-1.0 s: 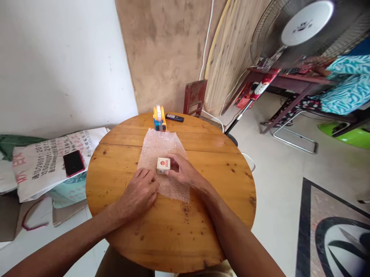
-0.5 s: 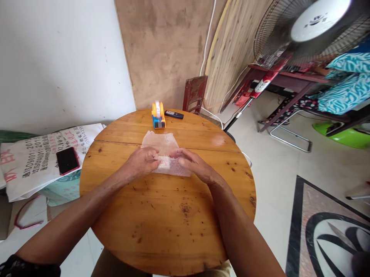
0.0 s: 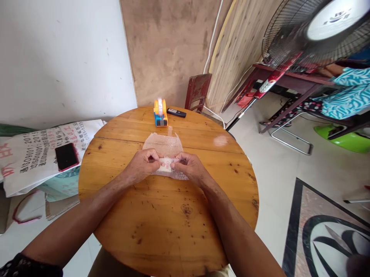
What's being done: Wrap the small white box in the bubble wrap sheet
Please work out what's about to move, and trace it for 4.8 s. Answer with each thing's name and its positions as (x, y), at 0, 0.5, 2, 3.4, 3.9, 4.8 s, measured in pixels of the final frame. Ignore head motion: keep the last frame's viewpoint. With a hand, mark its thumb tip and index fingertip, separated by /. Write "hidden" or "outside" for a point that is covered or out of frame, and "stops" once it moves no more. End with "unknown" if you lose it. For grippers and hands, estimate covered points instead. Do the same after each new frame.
bubble wrap sheet: (165, 154) (166, 157) (162, 156) (175, 156) stops
left hand: (162, 163)/(157, 165) (163, 166)/(160, 163) (141, 163)/(138, 160) (161, 172)/(164, 170) (163, 168)/(166, 167) (164, 167)/(165, 169)
right hand: (171, 165)/(175, 165) (172, 165)/(177, 165) (161, 172)/(158, 166) (170, 175)/(164, 163) (179, 168)/(170, 160) (179, 164)/(186, 150)

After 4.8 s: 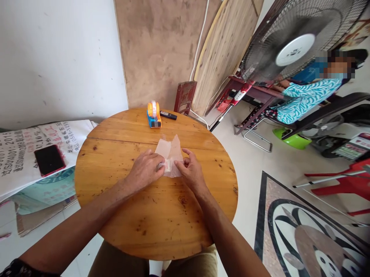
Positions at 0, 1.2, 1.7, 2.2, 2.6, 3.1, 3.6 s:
bubble wrap sheet: (169, 156) (163, 156) (164, 156) (164, 154) (164, 153) (162, 152) (162, 158)
left hand: (162, 165)/(163, 167) (163, 166)/(164, 160) (163, 166)/(164, 163) (163, 166)/(165, 162) (163, 166)/(167, 164) (162, 166)/(167, 163) (160, 163)/(154, 155)
right hand: (175, 161)/(180, 149) (172, 163)/(165, 150) (176, 151)/(176, 151) (162, 144)/(168, 147) (162, 144)/(165, 146) (161, 143)/(163, 143) (164, 157)/(167, 157)

